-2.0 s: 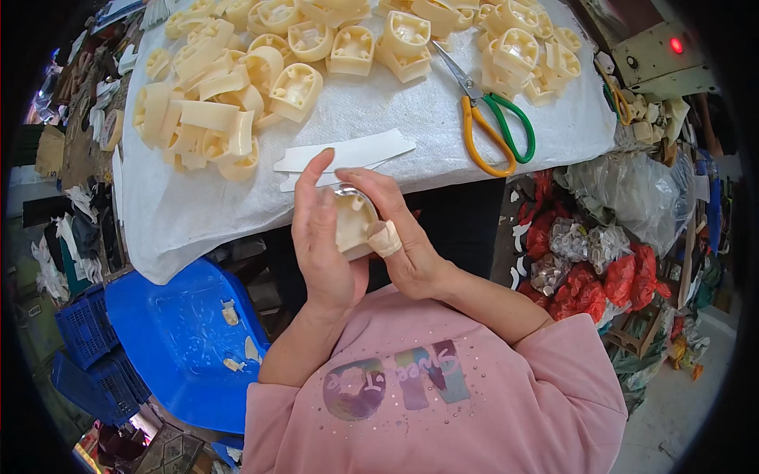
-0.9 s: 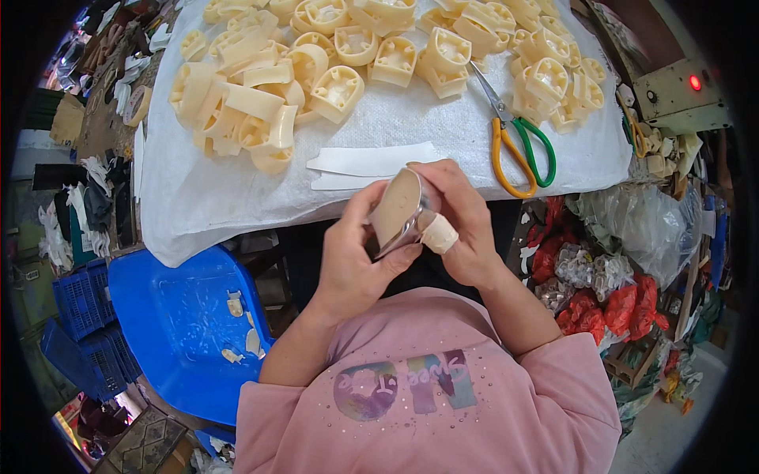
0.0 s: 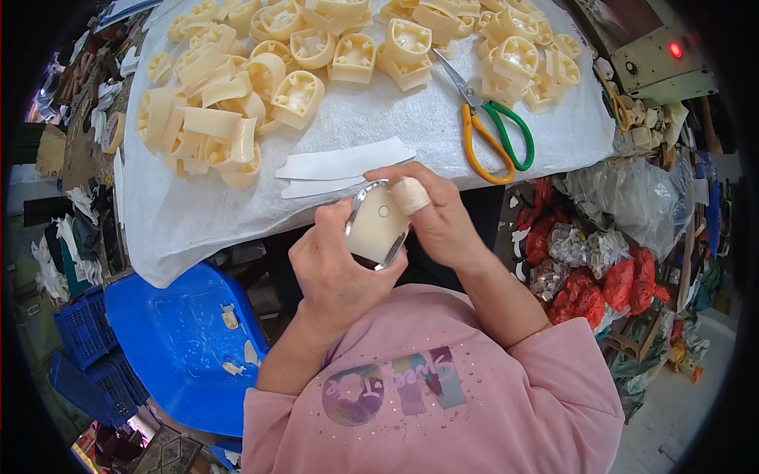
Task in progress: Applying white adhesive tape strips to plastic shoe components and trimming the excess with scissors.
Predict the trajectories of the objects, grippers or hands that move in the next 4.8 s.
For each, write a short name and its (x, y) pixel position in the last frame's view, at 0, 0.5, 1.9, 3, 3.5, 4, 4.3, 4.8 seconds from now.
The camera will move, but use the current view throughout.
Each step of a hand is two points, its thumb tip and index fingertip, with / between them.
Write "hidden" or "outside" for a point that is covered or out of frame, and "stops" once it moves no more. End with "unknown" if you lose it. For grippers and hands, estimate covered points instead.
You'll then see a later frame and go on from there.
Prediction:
cream plastic heel with silver wrap: (378, 224) (367, 216) (388, 233) (372, 223) (387, 209) (383, 202) (377, 193) (404, 188)
green and yellow scissors: (483, 115) (483, 115) (483, 115) (483, 115) (483, 115) (481, 116) (495, 133) (479, 249)
left hand: (394, 238)/(359, 203) (385, 217)/(340, 177) (372, 249)/(362, 241) (361, 234)/(365, 235) (397, 231)/(386, 197) (408, 236)/(367, 156) (387, 226)/(375, 156) (403, 208)/(410, 157)
right hand: (390, 187)/(369, 179) (384, 205)/(373, 158) (387, 200)/(370, 209) (394, 229)/(375, 180) (408, 214)/(408, 202) (498, 148)/(495, 113) (516, 170)/(514, 126) (472, 278)/(462, 240)

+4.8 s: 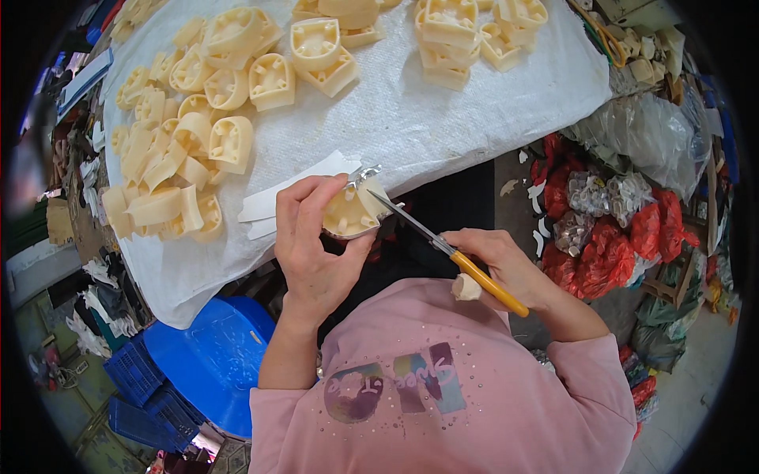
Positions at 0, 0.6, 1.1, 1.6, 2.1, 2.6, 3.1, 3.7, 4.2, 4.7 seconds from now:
cream plastic heel with silver wrap: (353, 207) (365, 208) (399, 151) (393, 152) (396, 150) (387, 155) (225, 318) (248, 335) stops
green and yellow scissors: (453, 252) (449, 250) (565, 156) (522, 96) (592, 129) (543, 94) (400, 114) (320, 179) stops
white tape strip with silver face: (296, 181) (296, 181) (296, 181) (296, 181) (296, 181) (296, 181) (296, 181) (265, 205) (273, 212) (222, 254)
left hand: (363, 223)/(345, 178) (372, 226)/(354, 181) (393, 181)/(390, 121) (385, 177)/(389, 123) (389, 177)/(388, 124) (390, 182)/(375, 126) (239, 319)/(210, 318) (223, 316)/(204, 310) (316, 224)/(310, 206) (278, 260)/(273, 227)
right hand: (456, 280)/(438, 240) (453, 279)/(437, 246) (558, 202)/(540, 121) (473, 109)/(470, 61) (546, 135)/(542, 73) (490, 128)/(497, 67) (427, 136)/(418, 94) (326, 197)/(311, 186) (331, 187)/(316, 177) (299, 231)/(279, 230)

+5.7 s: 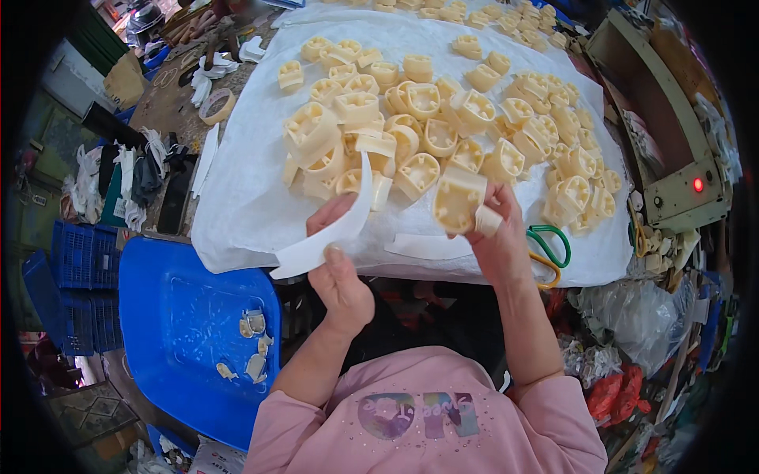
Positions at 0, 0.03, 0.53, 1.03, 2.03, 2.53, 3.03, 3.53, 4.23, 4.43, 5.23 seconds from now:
white tape strip with silver face: (339, 230) (355, 229) (439, 206) (428, 249) (412, 271) (424, 272) (432, 281) (448, 283) (446, 292) (456, 284) (468, 287)
cream plastic heel block: (459, 199) (459, 212) (449, 275) (474, 290) (449, 289) (444, 284) (443, 284) (450, 282) (451, 296) (461, 290) (469, 300)
left hand: (336, 246)/(351, 197) (342, 249)/(357, 200) (396, 209)/(432, 210) (394, 253)/(416, 226) (407, 281)/(436, 256) (399, 276)/(410, 263) (417, 284)/(426, 272) (415, 279)/(431, 260) (441, 285)/(457, 291) (438, 272)/(430, 248) (461, 297)/(451, 279)
right hand: (467, 207)/(474, 192) (465, 221)/(474, 206) (435, 291)/(439, 248) (461, 288)/(493, 262) (454, 285)/(463, 281) (456, 295)/(447, 289) (454, 303)/(447, 290) (454, 295)/(450, 281) (452, 311)/(450, 297) (464, 303)/(459, 285) (466, 308)/(465, 285)

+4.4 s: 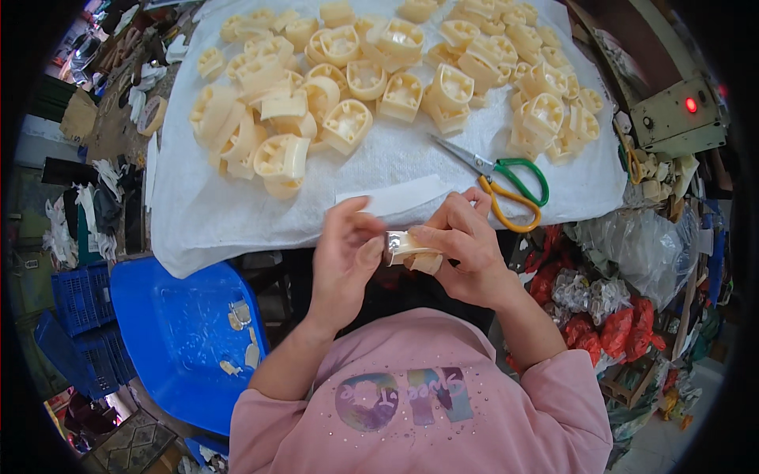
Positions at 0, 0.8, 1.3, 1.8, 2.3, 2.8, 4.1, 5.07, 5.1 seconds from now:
white tape strip with silver face: (394, 246) (406, 246) (404, 256) (395, 239) (392, 201) (426, 237) (405, 232) (396, 243) (395, 243)
cream plastic heel block: (410, 249) (422, 260) (420, 271) (409, 252) (367, 231) (415, 259) (408, 251) (420, 252) (419, 251)
left hand: (374, 234)/(372, 205) (410, 258)/(397, 238) (408, 247)/(396, 256) (409, 266)/(397, 253) (356, 259)/(361, 262) (407, 283)/(406, 285) (400, 265)/(399, 268) (413, 247)/(405, 237) (414, 247)/(406, 237)
right hand: (426, 261)/(409, 243) (429, 266)/(418, 242) (431, 274)/(416, 260) (417, 267)/(404, 250) (439, 273)/(493, 217) (469, 242)/(445, 230) (416, 252)/(400, 210) (425, 236)/(429, 229) (425, 235)/(429, 230)

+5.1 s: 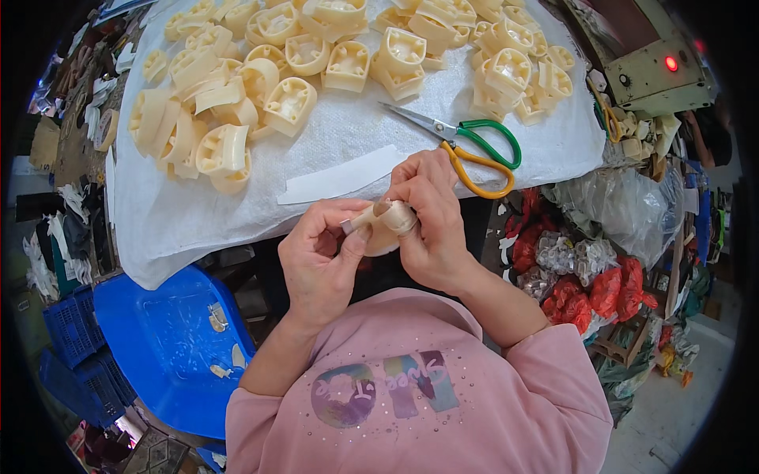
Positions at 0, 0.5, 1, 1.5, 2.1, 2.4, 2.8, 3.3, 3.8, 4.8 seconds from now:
white tape strip with silver face: (351, 225) (347, 221) (352, 207) (345, 217) (353, 227) (350, 207) (341, 201) (333, 218) (359, 193) (371, 175)
cream plastic heel block: (378, 231) (374, 227) (361, 238) (352, 247) (375, 255) (359, 236) (347, 231) (353, 222) (359, 222) (364, 211)
left hand: (371, 228)/(362, 218) (367, 245)/(373, 242) (353, 232)/(363, 184) (335, 218)/(350, 184) (335, 217)/(350, 174) (334, 210)/(331, 170) (304, 202)/(335, 186) (302, 205)/(327, 162) (359, 244)/(342, 191) (380, 219)/(342, 194)
right hand: (384, 213)/(387, 207) (393, 232)/(367, 178) (366, 263)/(375, 184) (362, 269)/(357, 196) (365, 220)/(351, 214) (367, 231)/(348, 182) (375, 226)/(348, 182) (385, 219)/(372, 168) (397, 186)/(381, 187) (398, 187)/(365, 168)

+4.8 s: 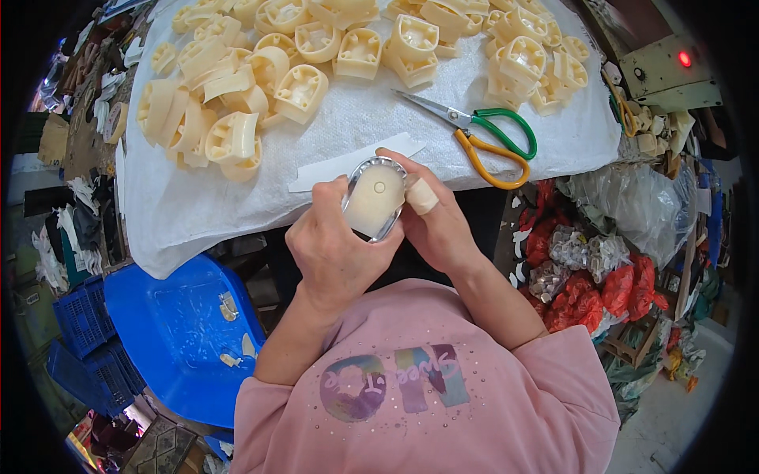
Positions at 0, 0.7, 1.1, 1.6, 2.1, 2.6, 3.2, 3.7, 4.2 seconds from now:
green and yellow scissors: (476, 133) (476, 133) (476, 133) (476, 133) (476, 133) (476, 133) (476, 133) (470, 129) (502, 191)
white tape strip with silver face: (382, 162) (381, 159) (385, 203) (402, 200) (343, 194) (338, 200) (363, 229) (352, 219) (348, 210)
cream plastic heel block: (375, 199) (375, 197) (401, 206) (386, 206) (376, 207) (372, 204) (396, 218) (380, 204) (375, 191)
left hand: (392, 208)/(352, 182) (395, 211)/(369, 172) (369, 225)/(410, 194) (373, 236)/(377, 166) (401, 248)/(358, 164) (404, 246)/(351, 166) (404, 251)/(371, 167) (383, 242)/(362, 168) (387, 223)/(355, 152)
right hand: (410, 175)/(376, 156) (393, 189)/(391, 154) (407, 199)/(390, 163) (421, 192)/(407, 168) (421, 210)/(410, 228) (430, 206)/(417, 217) (446, 199)/(439, 213) (488, 152)/(478, 109) (495, 213)/(510, 164)

